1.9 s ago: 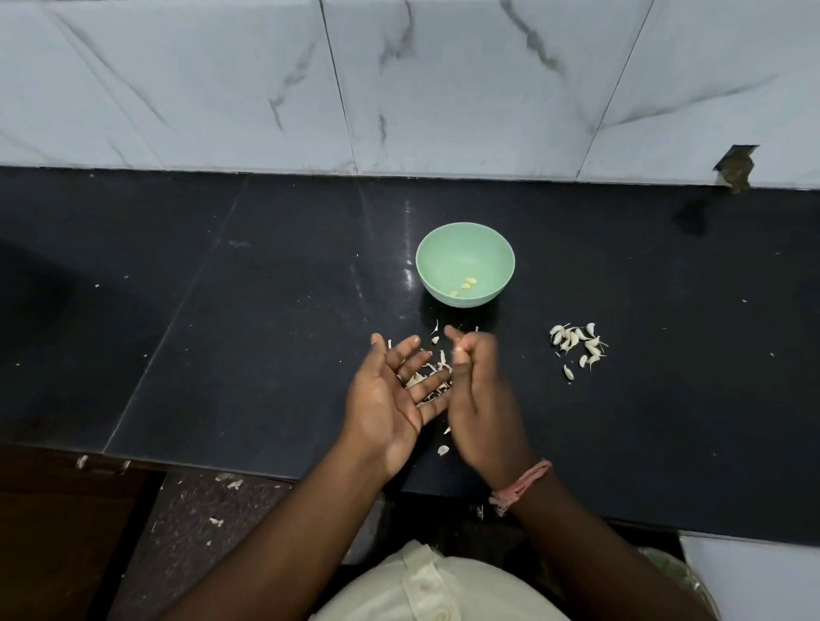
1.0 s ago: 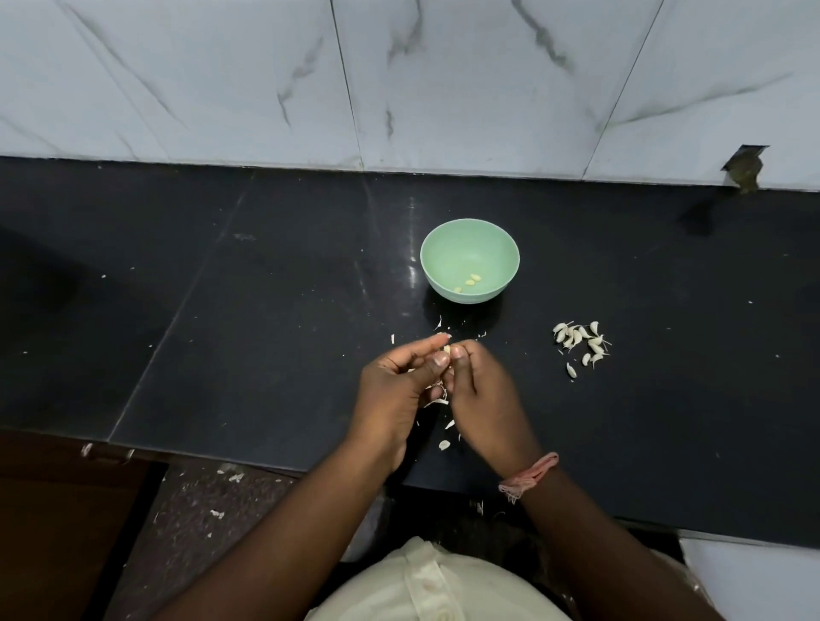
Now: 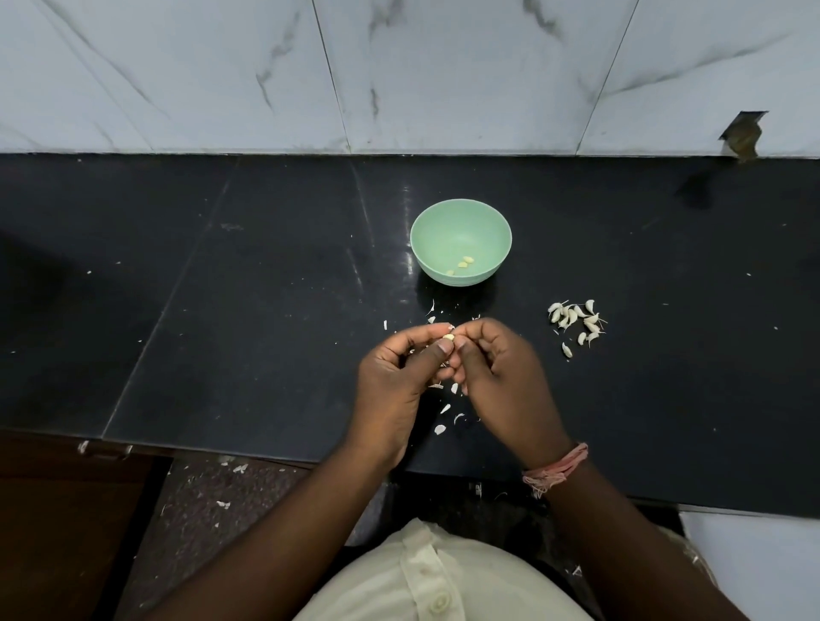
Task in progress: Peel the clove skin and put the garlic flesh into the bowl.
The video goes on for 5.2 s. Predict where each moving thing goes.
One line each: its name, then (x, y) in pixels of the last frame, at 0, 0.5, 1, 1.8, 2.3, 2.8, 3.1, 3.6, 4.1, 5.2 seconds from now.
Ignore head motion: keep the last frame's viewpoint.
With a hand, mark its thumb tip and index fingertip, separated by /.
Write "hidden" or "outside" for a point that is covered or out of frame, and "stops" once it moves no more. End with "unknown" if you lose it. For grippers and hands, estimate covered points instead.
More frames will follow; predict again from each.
small garlic clove: (450, 338) (440, 334) (442, 332) (440, 335) (442, 341) (442, 345) (438, 346) (434, 347) (435, 344) (433, 351)
left hand: (447, 347)/(447, 330) (443, 345)/(438, 330) (440, 345)/(431, 321) (443, 344)/(433, 325) (440, 349)/(432, 333) (436, 353)/(432, 329) (432, 352)/(428, 325) (433, 355)/(422, 331) (435, 356)/(419, 324) (420, 353)/(423, 323)
right hand: (461, 340)/(450, 342) (480, 343)/(466, 349) (476, 325)/(465, 334) (457, 341)/(454, 341) (454, 346)/(462, 358) (449, 343)/(445, 343) (480, 331)/(470, 359) (445, 351)/(442, 347) (440, 352)/(443, 354) (441, 355)/(433, 354)

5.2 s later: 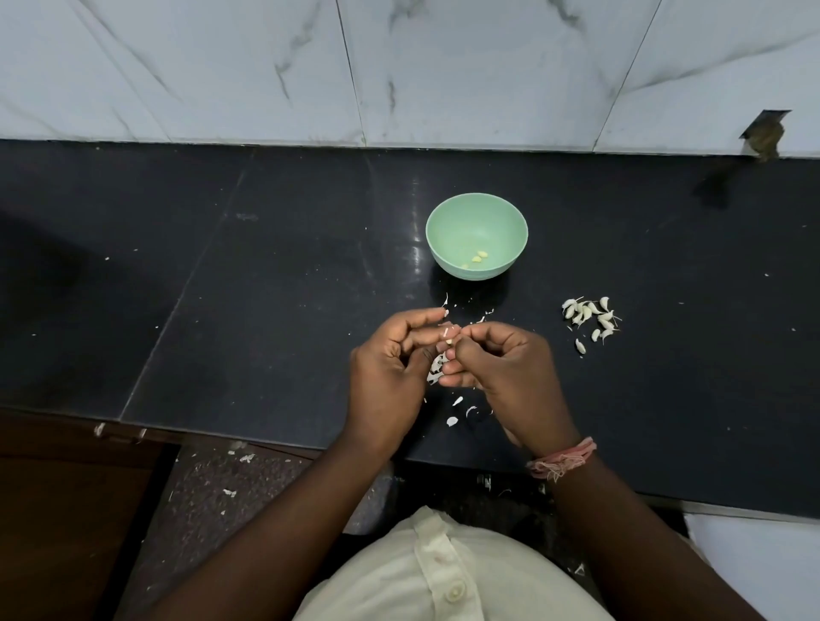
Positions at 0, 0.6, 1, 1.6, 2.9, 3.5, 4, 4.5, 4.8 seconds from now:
left hand: (437, 343)/(441, 313) (445, 340)/(408, 266) (448, 335)/(419, 283) (447, 335)/(420, 283) (445, 340)/(441, 312) stops
right hand: (457, 346)/(449, 345) (462, 341)/(454, 348) (468, 336)/(460, 340) (455, 332)/(452, 327) (466, 326)/(449, 332) (455, 337)/(457, 346) (480, 331)/(473, 352) (474, 325)/(470, 300) (464, 332)/(466, 297)

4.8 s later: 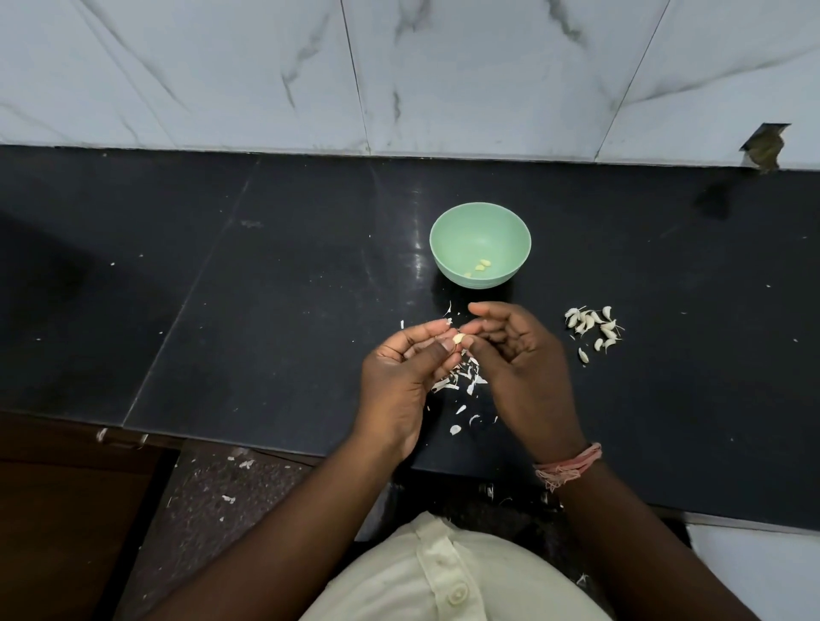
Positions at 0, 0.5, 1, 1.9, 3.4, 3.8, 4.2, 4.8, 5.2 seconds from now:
small garlic clove: (459, 338) (460, 336) (475, 318) (473, 314) (489, 279) (492, 265) (480, 267) stops
left hand: (453, 345)/(449, 327) (456, 343)/(448, 325) (456, 324)/(458, 307) (470, 312)/(461, 299) (438, 319)/(446, 308) (442, 324)/(446, 307) (431, 320)/(456, 316) (395, 292)/(450, 316) (416, 301)/(463, 315)
right hand: (468, 341)/(471, 307) (471, 337)/(474, 309) (484, 325)/(486, 297) (475, 317)/(534, 260) (490, 267)/(517, 245) (499, 264)/(510, 236) (430, 344)/(426, 305) (460, 335)/(460, 306) (499, 320)/(481, 320)

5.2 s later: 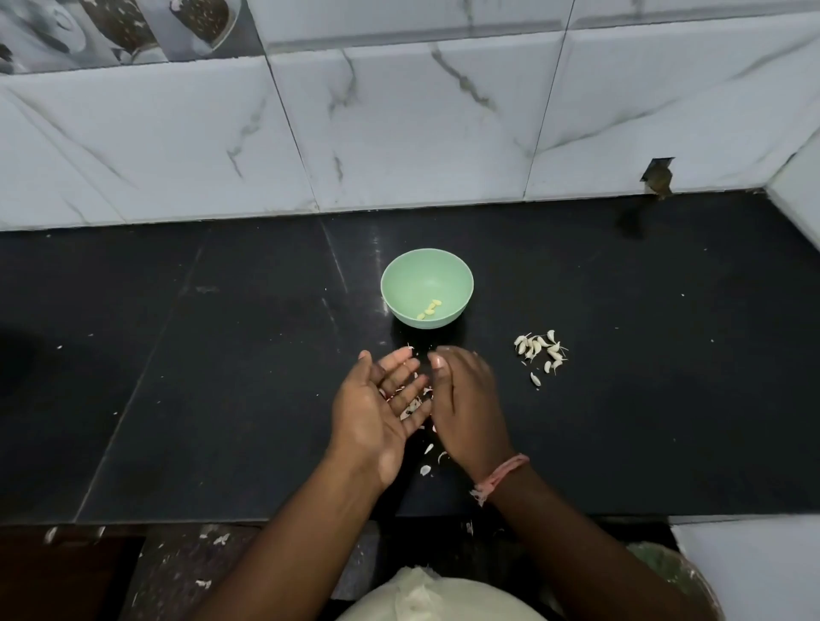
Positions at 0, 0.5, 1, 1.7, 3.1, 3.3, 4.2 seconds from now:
slender garlic clove: hidden hidden hidden (548, 340) (412, 385) stops
left hand: (370, 351)/(416, 357) (421, 337)/(454, 354) (509, 340)/(514, 338) (507, 349)/(517, 342) (404, 389)/(409, 393) (407, 384)/(415, 395) (409, 392)/(419, 394)
right hand: (449, 358)/(435, 360) (425, 373)/(418, 348) (553, 347)/(541, 342) (551, 345)/(546, 340) (415, 392)/(411, 385) (420, 388)/(414, 380) (418, 399)/(414, 387)

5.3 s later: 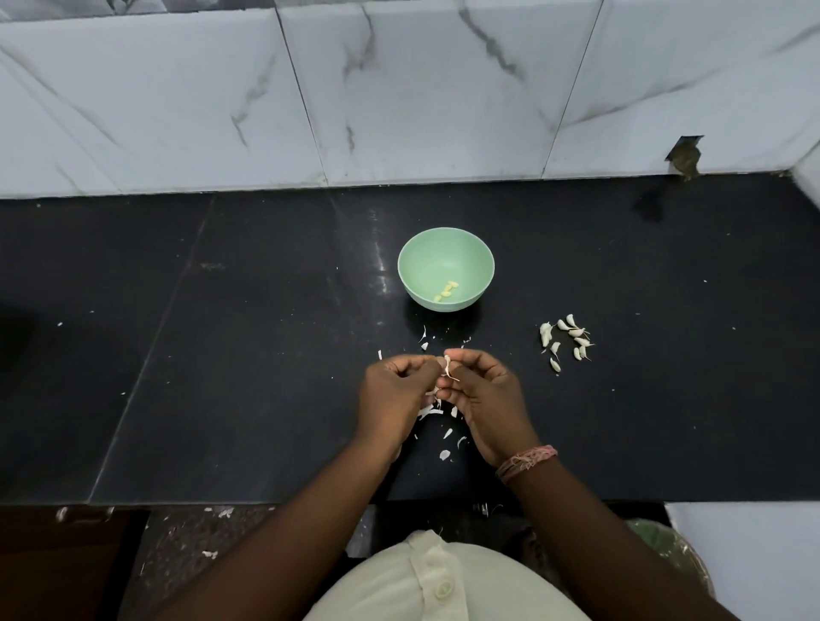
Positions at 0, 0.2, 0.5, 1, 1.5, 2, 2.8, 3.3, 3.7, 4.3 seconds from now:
slender garlic clove: (447, 366) (443, 361) (440, 355) (443, 359) (433, 347) (442, 348) (435, 360) (439, 363) stops
left hand: (435, 364)/(442, 364) (441, 363)/(446, 356) (442, 362)/(439, 355) (441, 369)/(444, 356) (436, 358)/(434, 351) (441, 362)/(441, 349) (433, 370)/(429, 350) (433, 369)/(435, 358) (422, 368)/(437, 365) (426, 375)/(444, 382)
right hand: (446, 369)/(443, 359) (448, 366)/(449, 359) (452, 361)/(442, 359) (453, 362)/(450, 366) (449, 353)/(442, 350) (447, 352)/(447, 353) (446, 363)/(440, 361) (444, 368)/(440, 371) (439, 370)/(438, 381) (444, 376)/(435, 383)

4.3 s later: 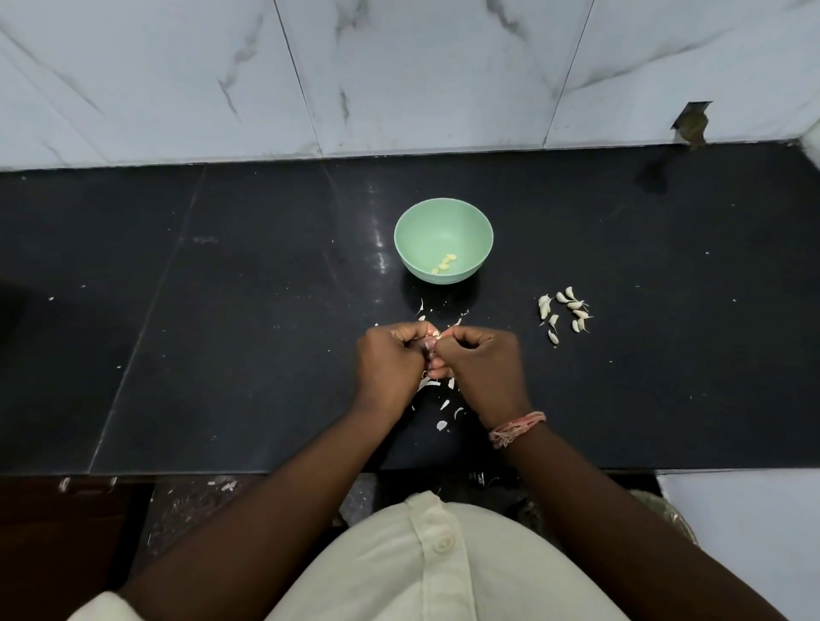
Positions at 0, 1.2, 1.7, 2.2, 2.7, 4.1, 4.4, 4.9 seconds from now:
slender garlic clove: (437, 335) (434, 324) (418, 327) (429, 334) (433, 334) (446, 326) (439, 324) (438, 337)
left hand: (423, 346)/(441, 353) (426, 330)/(433, 313) (417, 333)/(422, 321) (424, 338)/(431, 325) (431, 343)/(429, 330) (430, 327)/(443, 324) (433, 332)/(440, 319) (431, 340)/(434, 335)
right hand: (441, 346)/(432, 353) (443, 328)/(432, 331) (454, 339)/(450, 337) (443, 338)/(442, 334) (442, 334)/(436, 335) (450, 334)/(444, 337) (447, 334)/(440, 336) (458, 338)/(455, 346)

